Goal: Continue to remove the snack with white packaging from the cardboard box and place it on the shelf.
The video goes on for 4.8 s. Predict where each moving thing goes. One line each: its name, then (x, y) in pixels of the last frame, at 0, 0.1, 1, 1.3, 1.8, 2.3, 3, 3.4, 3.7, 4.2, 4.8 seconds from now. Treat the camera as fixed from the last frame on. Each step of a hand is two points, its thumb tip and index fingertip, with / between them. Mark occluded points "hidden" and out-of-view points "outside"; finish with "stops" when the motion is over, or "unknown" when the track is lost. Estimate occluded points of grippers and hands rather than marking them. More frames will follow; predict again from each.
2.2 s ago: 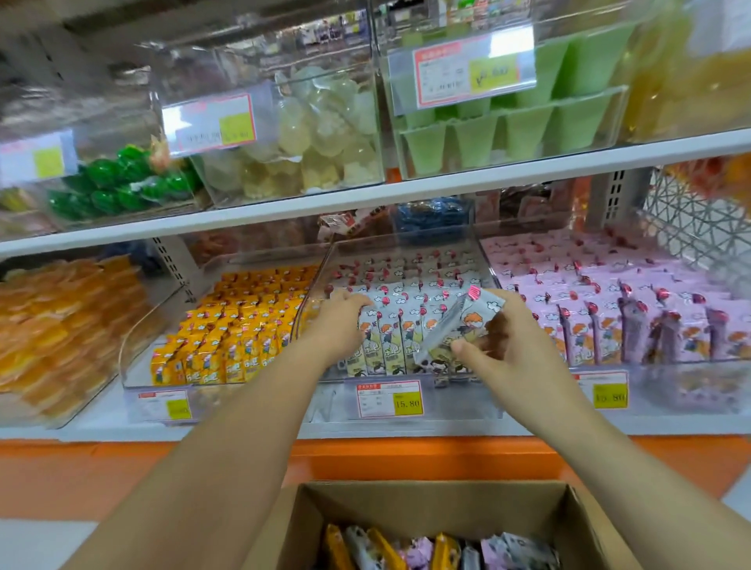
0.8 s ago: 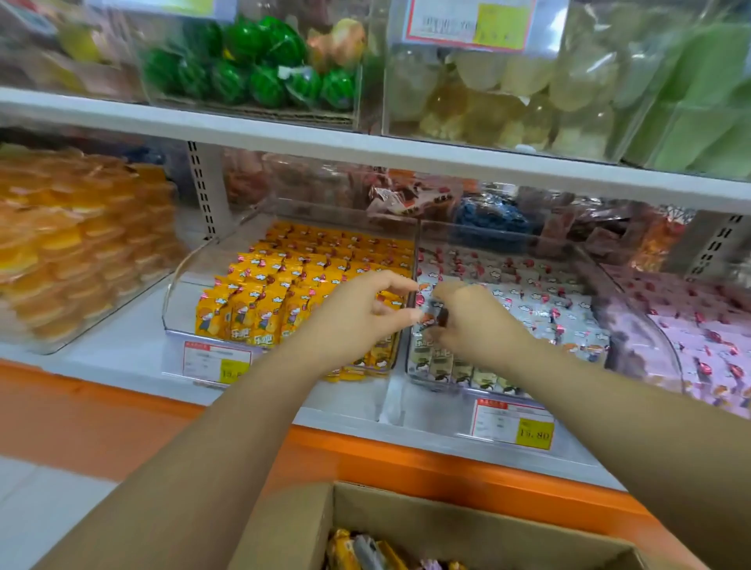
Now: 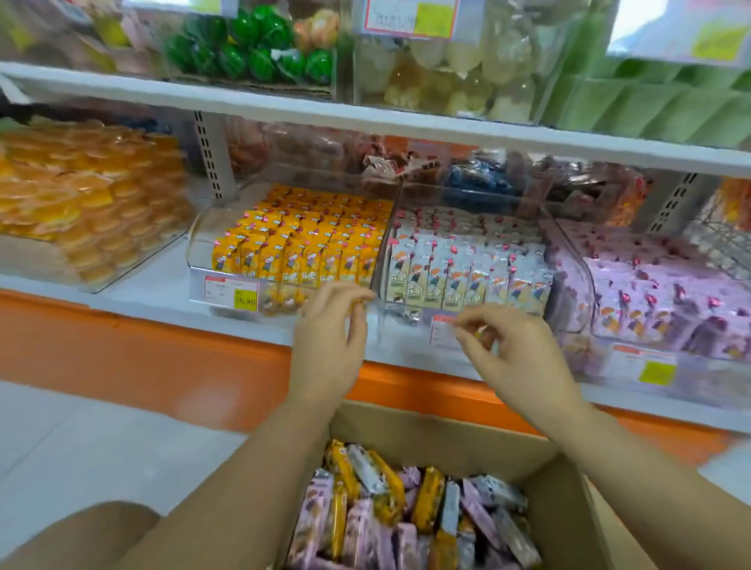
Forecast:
white snack packet: (366, 468) (366, 468) hidden hidden (371, 471) (407, 494) (431, 486) (472, 436) (520, 418) (581, 401) (536, 281)
white snack packet: (514, 535) (514, 535) (502, 527) (484, 531) (451, 548) (443, 506) (467, 456) (538, 474) (597, 447) (640, 415) (576, 283)
yellow snack packet: (388, 477) (388, 477) (388, 477) (398, 489) (404, 493) stops
left hand: (356, 303)/(370, 290) (364, 340)/(382, 331) (389, 483)/(389, 466) (397, 491)/(398, 471) (397, 507)/(407, 495) (420, 510)/(397, 455) (452, 473)/(458, 453) (484, 454)/(493, 431) (552, 421)/(554, 396) (623, 394)/(633, 322) (575, 267)/(569, 244)
right hand: (456, 331)/(449, 325) (468, 382)/(464, 380) (501, 545)/(512, 517) (473, 548)/(487, 523) (452, 552)/(450, 535) (443, 526)/(437, 504) (475, 471)/(458, 427) (561, 463)/(514, 443) (571, 442)/(564, 401) (615, 402)/(627, 347) (605, 381)/(609, 326)

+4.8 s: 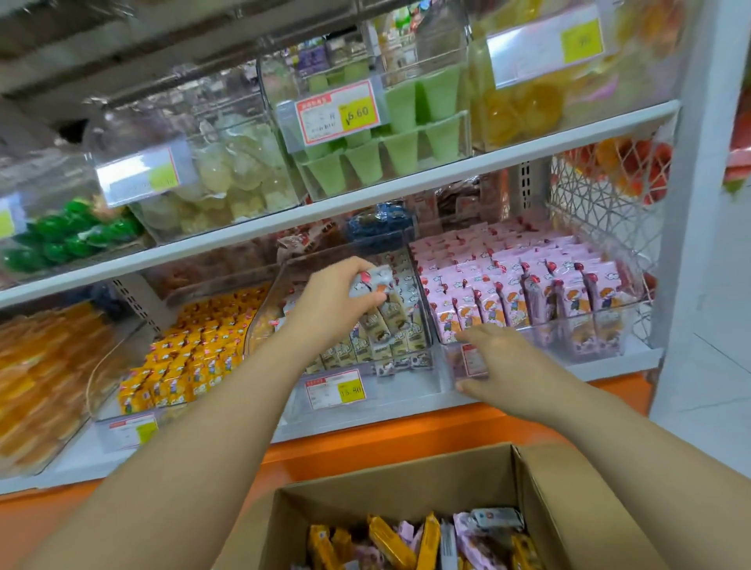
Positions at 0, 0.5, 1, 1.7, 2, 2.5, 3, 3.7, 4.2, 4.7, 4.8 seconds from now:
white snack packet: (370, 311) (400, 346) stops
white snack packet: (391, 303) (419, 340) stops
white snack packet: (496, 518) (496, 518) (496, 518) (498, 516) (498, 537) (450, 518) (384, 532) (386, 542) (383, 530) (382, 462) (380, 456)
white snack packet: (448, 545) (448, 545) (448, 545) (448, 545) (448, 545) (448, 545) (448, 547) (447, 550) (411, 535) (395, 445) (394, 442)
left hand: (384, 291)/(377, 272) (414, 332)/(409, 298) (365, 431)/(381, 421) (379, 548)/(373, 518) (390, 549)/(389, 518) (379, 539)/(383, 527) (368, 508)/(364, 508) (374, 513)/(367, 507) (370, 510)/(366, 500) (349, 446)/(361, 424) (345, 438)/(356, 416)
right hand: (449, 377)/(448, 323) (441, 374)/(444, 322) (435, 449)/(424, 442) (470, 542)/(468, 500) (484, 556)/(473, 527) (434, 533)/(429, 525) (402, 539)/(411, 509) (425, 548)/(454, 520) (397, 547)/(398, 522) (361, 439)/(339, 412) (363, 435)/(330, 410)

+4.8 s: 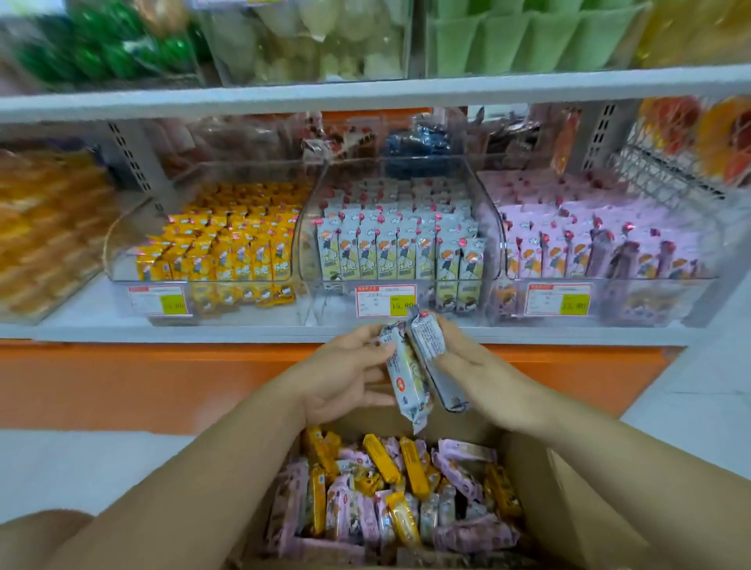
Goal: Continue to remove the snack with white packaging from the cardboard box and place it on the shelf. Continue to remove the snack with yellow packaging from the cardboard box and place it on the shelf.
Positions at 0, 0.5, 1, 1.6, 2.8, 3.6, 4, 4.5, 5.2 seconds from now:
white snack packet: (405, 374) (399, 331) (417, 304) (449, 235) (406, 264) stops
white snack packet: (438, 361) (454, 332) (452, 302) (479, 229) (428, 268) stops
yellow snack packet: (322, 452) (322, 452) (322, 452) (322, 452) (322, 452) (325, 439) (320, 446) (369, 462) (364, 426)
yellow snack packet: (381, 458) (381, 458) (381, 458) (381, 458) (381, 458) (381, 458) (381, 458) (373, 445) (386, 429)
yellow snack packet: (414, 467) (414, 467) (414, 467) (414, 467) (414, 467) (414, 467) (402, 455) (395, 455) (405, 423)
left hand: (397, 347)/(409, 329) (391, 314)/(394, 281) (438, 321)/(436, 276) (481, 244)/(501, 184) (425, 243)/(433, 211) (336, 446)/(338, 428) (329, 441)/(319, 415) (367, 449)/(363, 413) (379, 424)/(354, 409)
right hand: (426, 346)/(402, 314) (435, 338)/(439, 304) (420, 293)/(450, 251) (475, 250)/(491, 212) (482, 290)/(476, 271) (418, 476)/(414, 457) (390, 470)/(394, 440) (379, 465)/(396, 444) (396, 447)/(408, 409)

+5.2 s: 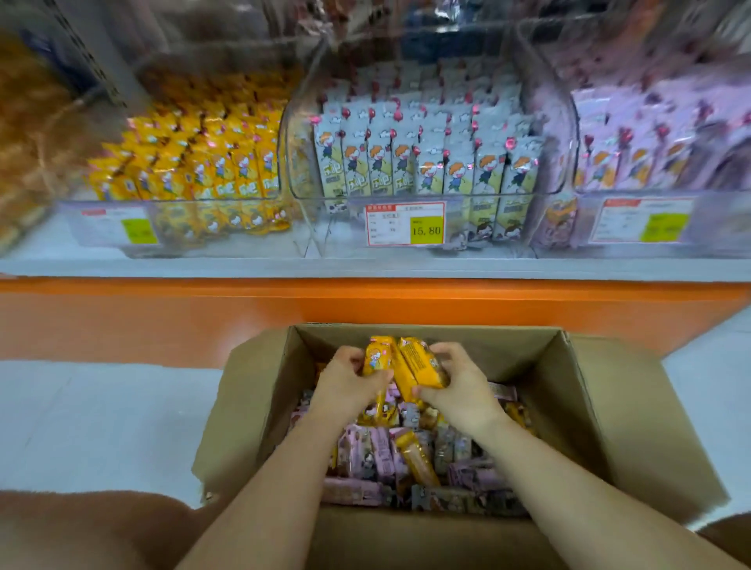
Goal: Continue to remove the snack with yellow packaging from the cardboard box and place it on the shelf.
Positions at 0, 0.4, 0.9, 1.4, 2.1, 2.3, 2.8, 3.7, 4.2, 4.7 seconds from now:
yellow snack packet: (377, 367) (366, 376) (228, 251) (10, 62) (190, 200) (205, 212) (231, 207) stops
yellow snack packet: (401, 370) (408, 366) (294, 232) (114, 64) (234, 194) (245, 203) (258, 204) stops
yellow snack packet: (422, 363) (441, 354) (359, 224) (194, 42) (276, 174) (279, 189) (281, 195) (283, 205) stops
yellow snack packet: (415, 458) (415, 458) (415, 458) (415, 458) (415, 458) (415, 458) (415, 458) (415, 458) (410, 449) (421, 405)
left hand: (393, 368)/(366, 350) (401, 328)/(366, 316) (295, 212)/(293, 203) (140, 69)/(127, 68) (238, 172)/(228, 121) (246, 184)/(238, 137) (227, 117)/(221, 73) (330, 423)/(341, 386) (334, 442)/(340, 398) (379, 429)/(375, 392)
right hand: (413, 391)/(427, 351) (429, 397)/(442, 334) (363, 278)/(339, 169) (163, 55)/(159, 17) (250, 151)/(237, 94) (256, 145)/(242, 123) (245, 165)/(239, 153) (434, 435)/(435, 414) (411, 463)/(407, 429) (422, 404)/(417, 379)

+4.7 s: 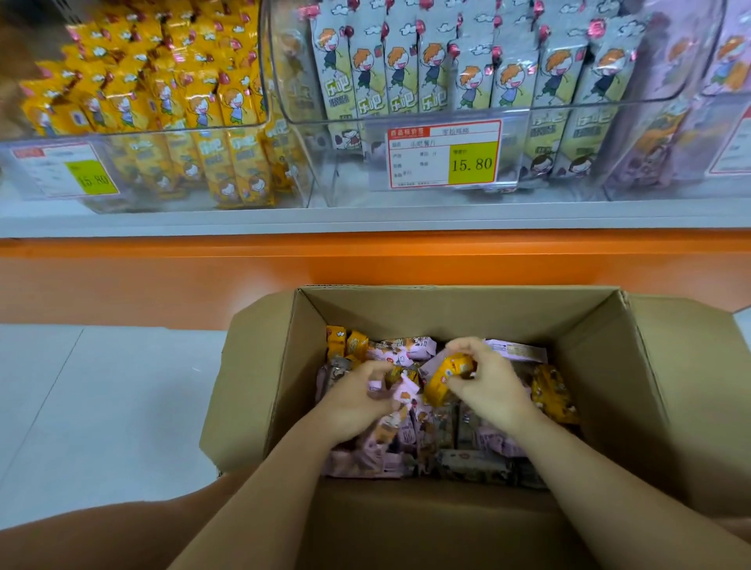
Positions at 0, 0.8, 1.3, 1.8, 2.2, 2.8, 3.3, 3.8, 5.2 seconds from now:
yellow snack packet: (447, 377) (439, 365) (434, 359) (435, 369) (476, 378) (482, 383) (518, 370) (491, 349) (181, 144)
yellow snack packet: hidden (363, 402) (363, 371) (416, 346) (462, 355) (464, 362) (488, 343) (401, 311) (149, 138)
yellow snack packet: (402, 376) (402, 376) (402, 376) (402, 376) (402, 376) (411, 363) (456, 313) (346, 240) (102, 101)
left hand: (401, 403)/(395, 361) (374, 388)/(371, 374) (356, 340)/(368, 339) (426, 320)/(433, 309) (413, 345)/(416, 334) (415, 371)/(411, 342) (459, 345)/(478, 304) (342, 223)/(380, 123) (119, 114)/(71, 40)
right hand: (448, 376)/(443, 349) (459, 376)/(449, 353) (440, 359)/(445, 346) (418, 357)/(420, 327) (460, 353)/(471, 344) (463, 354)/(473, 351) (498, 313)/(508, 326) (397, 243)/(419, 229) (111, 109)/(142, 69)

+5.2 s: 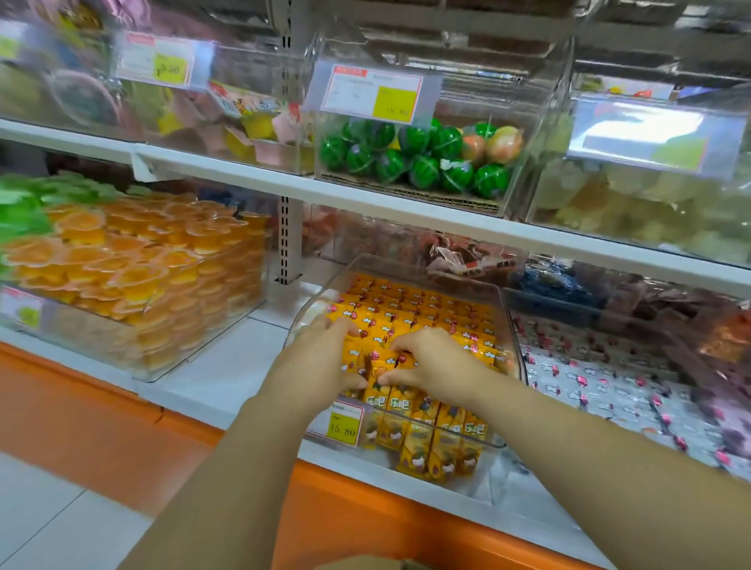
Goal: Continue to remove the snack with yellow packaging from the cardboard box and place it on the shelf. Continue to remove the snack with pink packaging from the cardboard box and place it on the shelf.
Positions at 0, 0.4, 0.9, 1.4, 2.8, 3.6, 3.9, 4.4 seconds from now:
yellow snack packet: (354, 364) (356, 374) (354, 370) (355, 373) (369, 391) hidden hidden hidden
left hand: (368, 380)/(357, 327) (361, 383)/(353, 340) (356, 380)/(352, 339) (354, 381)/(351, 339) (472, 557)/(481, 529) outside outside outside
right hand: (370, 379)/(384, 351) (378, 382)/(412, 377) (369, 392)/(385, 355) (371, 386)/(386, 360) outside/(549, 555) outside outside outside

